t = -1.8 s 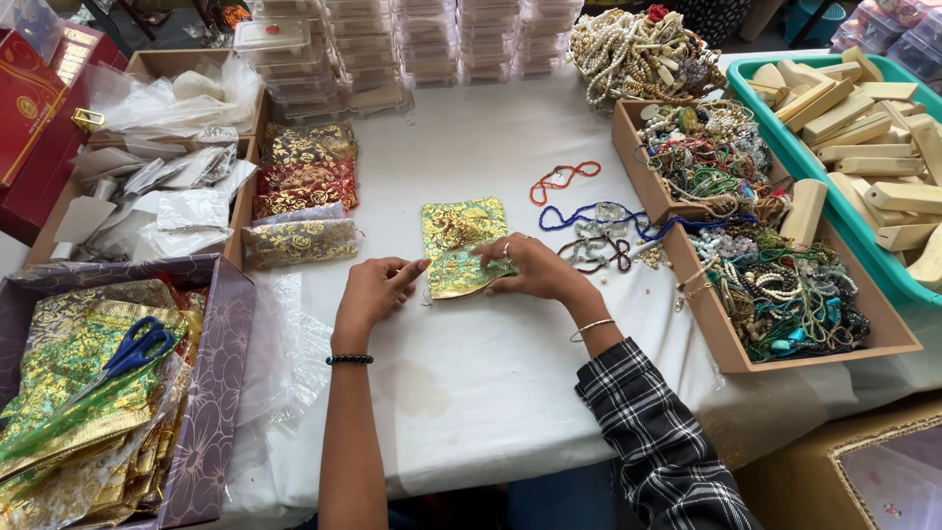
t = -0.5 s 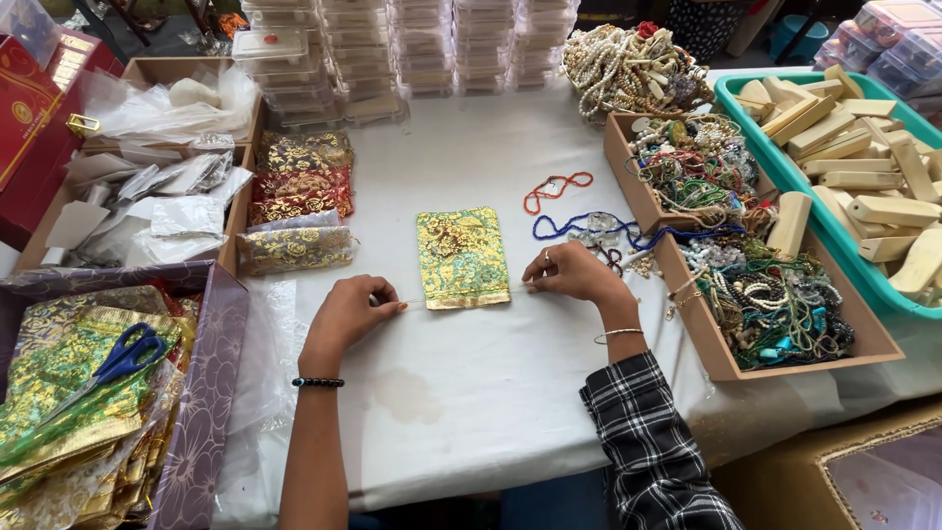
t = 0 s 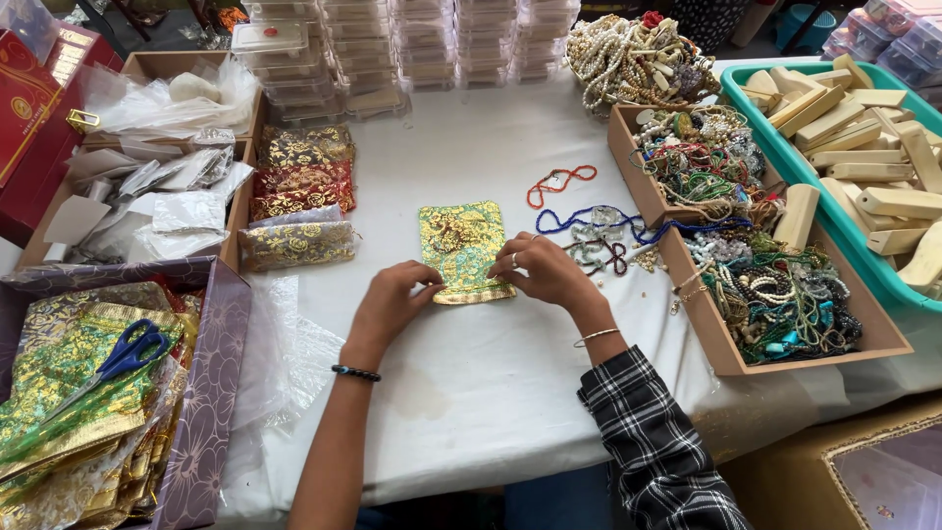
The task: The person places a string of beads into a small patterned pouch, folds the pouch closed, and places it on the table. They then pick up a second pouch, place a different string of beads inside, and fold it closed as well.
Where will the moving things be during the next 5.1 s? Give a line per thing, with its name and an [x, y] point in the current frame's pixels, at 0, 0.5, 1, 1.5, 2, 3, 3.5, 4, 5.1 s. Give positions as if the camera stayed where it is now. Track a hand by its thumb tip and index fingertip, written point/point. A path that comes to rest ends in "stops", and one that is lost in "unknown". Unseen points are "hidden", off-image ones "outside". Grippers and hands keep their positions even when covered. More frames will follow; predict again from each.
green and gold patterned pouch: [464, 252] [463, 252] [463, 249] [464, 245] [463, 244] [463, 252] [478, 262] [467, 241] [485, 280]
left hand: [442, 287]/[441, 280] [444, 292]/[442, 287] [436, 304]/[441, 291] [437, 276]/[431, 258] [439, 280]/[439, 275] [448, 298]/[450, 280] [440, 262]/[441, 257] [427, 253]/[429, 242] [465, 295]/[471, 268]
right hand: [499, 279]/[490, 275] [497, 282]/[484, 258] [502, 298]/[489, 278] [494, 273]/[490, 248] [498, 271]/[502, 265] [501, 281]/[493, 267] [512, 251]/[507, 246] [504, 242]/[497, 236] [512, 262]/[497, 266]

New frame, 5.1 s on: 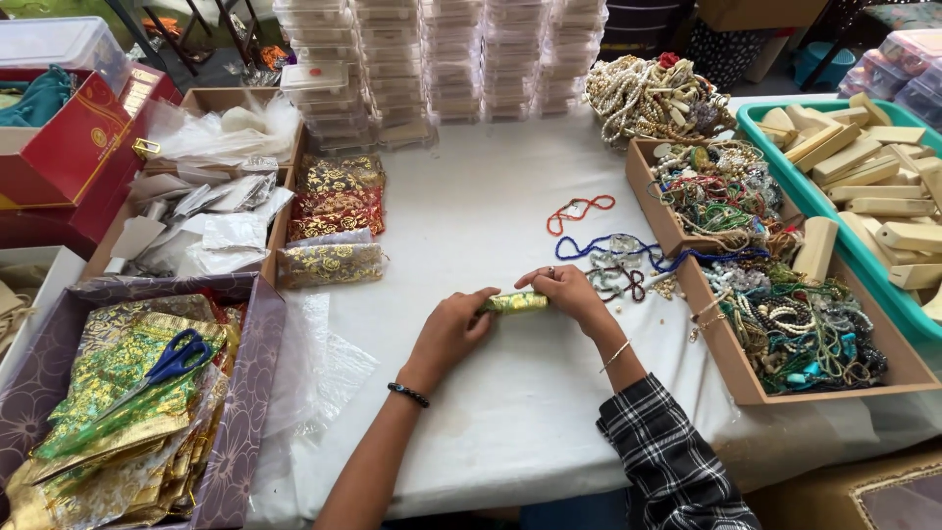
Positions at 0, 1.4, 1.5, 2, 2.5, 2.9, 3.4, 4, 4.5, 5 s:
green and gold patterned pouch: [515, 302] [333, 300] [338, 298] [320, 294] stops
green and gold patterned pouch: [118, 386] [118, 386] [118, 386] [118, 386] [118, 386] [125, 362] [252, 371] [429, 316] [421, 324] [418, 331]
left hand: [491, 317]/[497, 291] [496, 317]/[500, 307] [498, 319]/[503, 307] [509, 339]/[499, 334] [174, 391]/[148, 335] [101, 331]/[109, 339] [303, 305]/[309, 306] outside outside outside
right hand: [537, 286]/[522, 290] [374, 284]/[379, 281] [379, 285]/[385, 279] [394, 262]/[400, 261] [434, 293]/[430, 293] [437, 286]/[432, 288] [422, 339]/[411, 274] [446, 300]/[439, 300] [433, 300]/[432, 306] [435, 306]/[428, 315]

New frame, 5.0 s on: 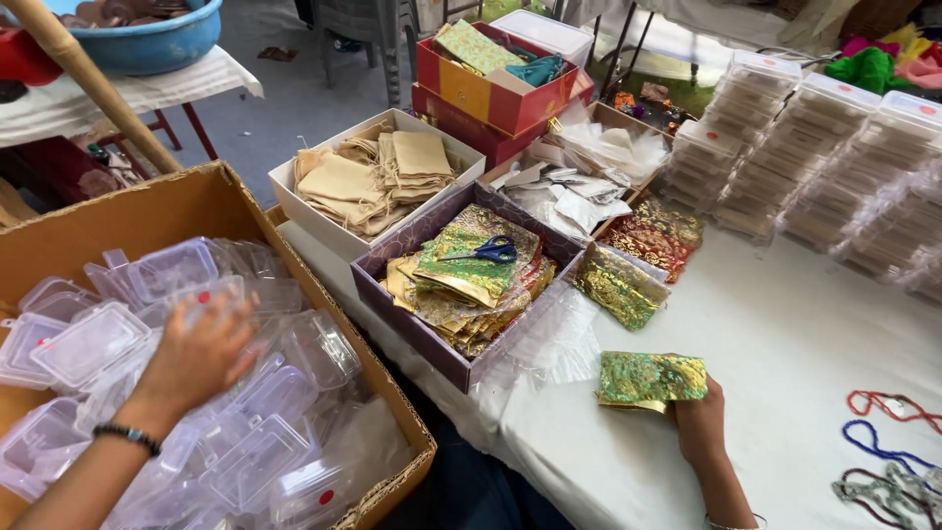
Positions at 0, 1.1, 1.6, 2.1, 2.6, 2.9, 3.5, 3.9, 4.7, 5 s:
green and gold patterned pouch: [651, 378] [698, 352] [700, 360] stops
clear whitish bead string: [910, 483] [910, 483] [910, 483] [881, 427] [846, 361] [746, 296] [668, 335] [694, 367] [697, 376] [683, 378]
clear plastic box with red sticker: [206, 306] hidden hidden hidden hidden hidden hidden [184, 298] hidden hidden
left hand: [259, 351]/[254, 317] [744, 397]/[732, 391] [742, 411]/[751, 406] [689, 341]/[697, 350] [671, 315]/[701, 331] [671, 312]/[711, 334] [662, 320]/[673, 320] [688, 337]/[704, 363] [688, 342]/[704, 373] [679, 332]/[672, 375]
right hand: [674, 373]/[662, 374] [784, 441]/[778, 420] outside [877, 466]/[875, 418] [926, 348]/[893, 321] [837, 232]/[818, 221] [831, 344]/[848, 338] [704, 355]/[708, 340] [721, 371]/[721, 356] [772, 399]/[766, 356]

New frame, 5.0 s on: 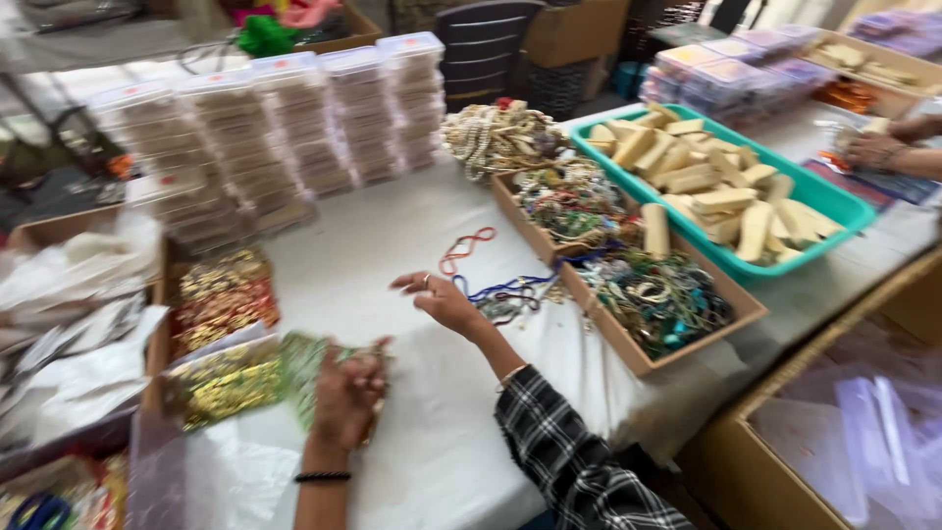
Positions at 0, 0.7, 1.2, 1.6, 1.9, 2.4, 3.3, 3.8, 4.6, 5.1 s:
green and gold patterned pouch: [321, 380] [321, 380] [321, 380] [321, 380] [321, 380] [321, 380] [321, 380] [321, 380] [304, 422] [332, 391]
clear whitish bead string: [362, 371] [358, 361] [383, 342] [368, 343] [375, 328] [365, 359] [356, 346] [366, 352] [408, 313] [384, 327]
left hand: [326, 344]/[357, 374] [336, 339]/[356, 355] [337, 342]/[355, 356] [374, 353]/[360, 331] [351, 345]/[336, 322] [332, 341]/[355, 327] [349, 349]/[320, 320] [364, 353]/[344, 328] [369, 395]/[352, 401] [356, 355]/[364, 359]
right hand: [413, 319]/[385, 298] [382, 374]/[347, 346] [390, 328]/[376, 315] [372, 341]/[357, 323] [387, 320]/[371, 298] [378, 361]/[356, 338] [373, 356]/[374, 355] [370, 359]/[366, 331] [399, 320]/[392, 307] [381, 328]/[377, 317]

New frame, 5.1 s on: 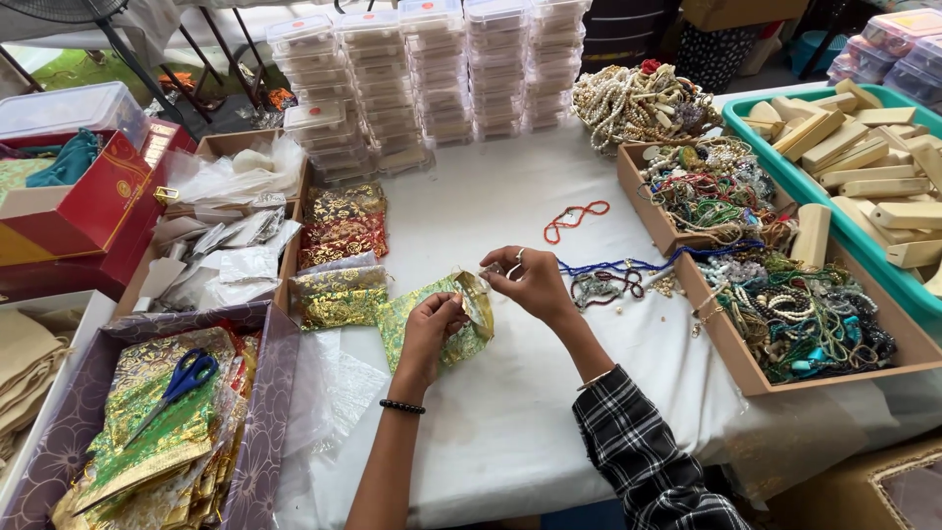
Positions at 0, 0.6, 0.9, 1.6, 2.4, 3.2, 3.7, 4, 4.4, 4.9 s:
clear whitish bead string: [487, 274] [477, 283] [463, 296] hidden hidden hidden hidden hidden hidden hidden
blue bead string: [605, 266] [605, 266] [605, 266] [543, 271] [522, 298] [514, 303] [509, 302] [510, 292] [513, 266] [446, 257]
right hand: [484, 274]/[482, 263] [472, 286]/[472, 272] [469, 301]/[464, 282] [547, 275]/[553, 269] [529, 250]/[525, 245] [521, 301]/[532, 296] [539, 294]/[543, 287] [534, 279]/[534, 277] [545, 209]/[536, 200] [481, 194]/[472, 180]

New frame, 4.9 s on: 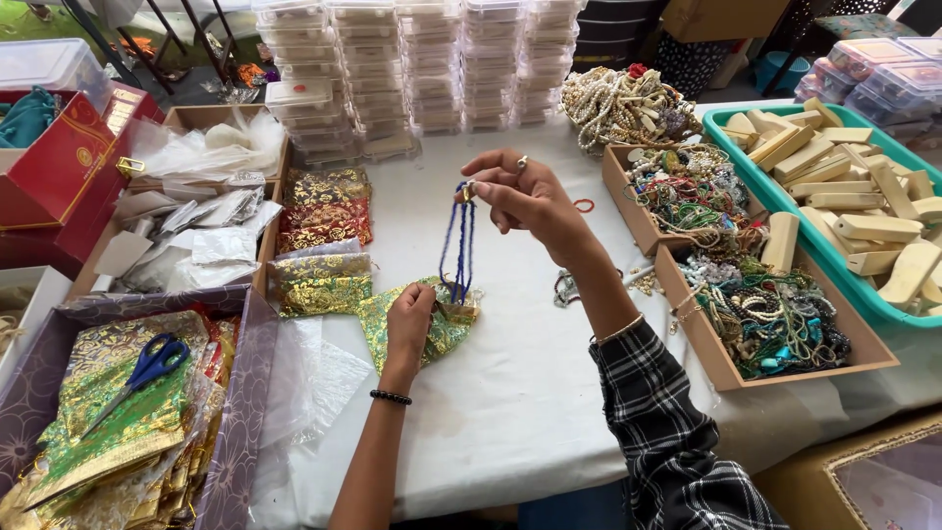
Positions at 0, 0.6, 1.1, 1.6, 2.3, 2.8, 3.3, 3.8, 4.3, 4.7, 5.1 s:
green and gold patterned pouch: [417, 322] [418, 319] [417, 320] [415, 330] [454, 261] [470, 241] [473, 252] [525, 286] [498, 260] [483, 295] [496, 348]
blue bead string: [459, 247] [445, 267] [447, 292] hidden hidden hidden hidden hidden hidden hidden hidden
left hand: [431, 290]/[438, 303] [431, 284]/[437, 296] [429, 285]/[436, 297] [474, 280]/[459, 263] [416, 205]/[416, 198] [473, 296]/[460, 247] [474, 286]/[474, 263] [496, 254]/[512, 221] [467, 271]/[468, 255] [467, 293]/[471, 287] [468, 309]/[469, 305]
right hand: [482, 186]/[471, 172] [452, 229]/[445, 214] [462, 280]/[450, 272] [477, 332]/[477, 321] [492, 245]/[508, 232] [444, 192]/[428, 148] [494, 278]/[495, 262] [534, 283]/[517, 259] [515, 276]/[505, 263] [504, 291]/[502, 294] [507, 317]/[525, 319]

